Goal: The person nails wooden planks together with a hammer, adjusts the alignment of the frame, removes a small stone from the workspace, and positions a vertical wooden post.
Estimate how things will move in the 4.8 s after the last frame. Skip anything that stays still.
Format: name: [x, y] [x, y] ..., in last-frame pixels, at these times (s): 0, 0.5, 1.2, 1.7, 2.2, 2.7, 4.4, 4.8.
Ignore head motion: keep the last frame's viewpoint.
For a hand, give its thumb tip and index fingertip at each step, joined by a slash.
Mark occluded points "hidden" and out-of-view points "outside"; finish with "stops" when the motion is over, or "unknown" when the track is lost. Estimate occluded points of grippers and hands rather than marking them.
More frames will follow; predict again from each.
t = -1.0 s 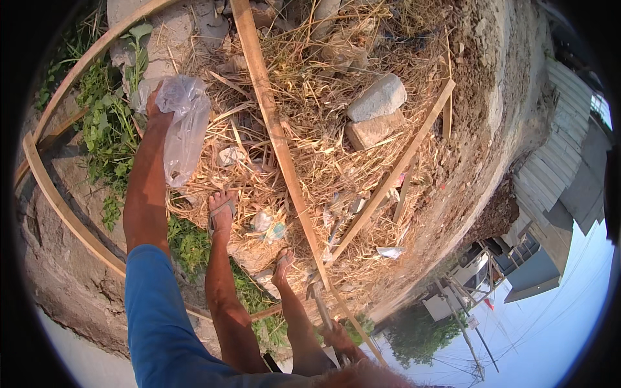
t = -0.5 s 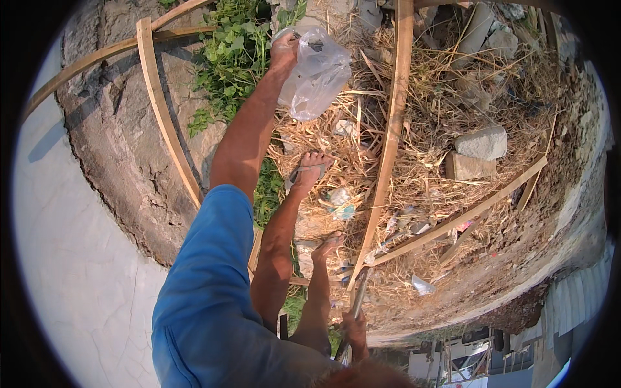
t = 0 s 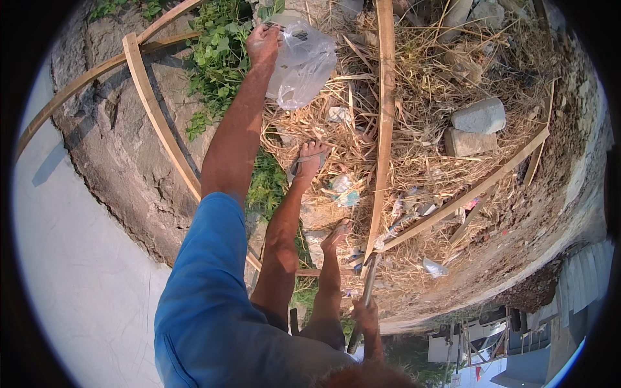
metal claw hammer: [367, 293] [383, 294] [383, 344] [326, 355] hidden hidden hidden hidden
small bunch of nails: [271, 27] [309, 182] [417, 367] [429, 381] outside [406, 387] hidden hidden
left hand: [278, 25]/[278, 28] [306, 176]/[309, 169] [423, 367]/[417, 363] [434, 380]/[427, 381] outside [409, 387]/[406, 387] [380, 384]/[379, 381] [379, 386]/[378, 384]
right hand: [355, 302]/[359, 304] [370, 312]/[372, 309] [378, 347]/[378, 345] [320, 358]/[318, 362] [315, 365]/[310, 369] [313, 362]/[309, 365] [354, 357]/[354, 356] [357, 358]/[357, 357]

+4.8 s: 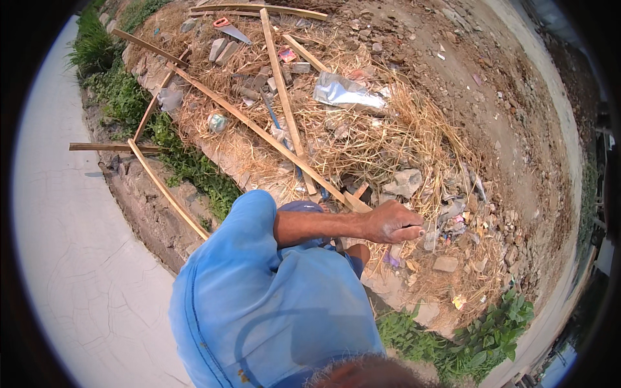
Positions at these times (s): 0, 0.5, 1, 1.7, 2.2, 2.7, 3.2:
metal claw hammer: hidden [426, 300] [471, 289] [464, 296] [421, 300] hidden hidden
left hand: [420, 234]/[406, 229] [427, 260]/[415, 254] [437, 250]/[421, 244] [444, 242]/[430, 235] [442, 238]/[426, 235] [431, 249]/[417, 243] [423, 265]/[410, 256]
right hand: [381, 285]/[383, 286] [422, 303]/[422, 302] [452, 308]/[452, 305] [449, 315]/[450, 312] [412, 310]/[413, 310] [419, 297]/[418, 299] [508, 258]/[506, 242]

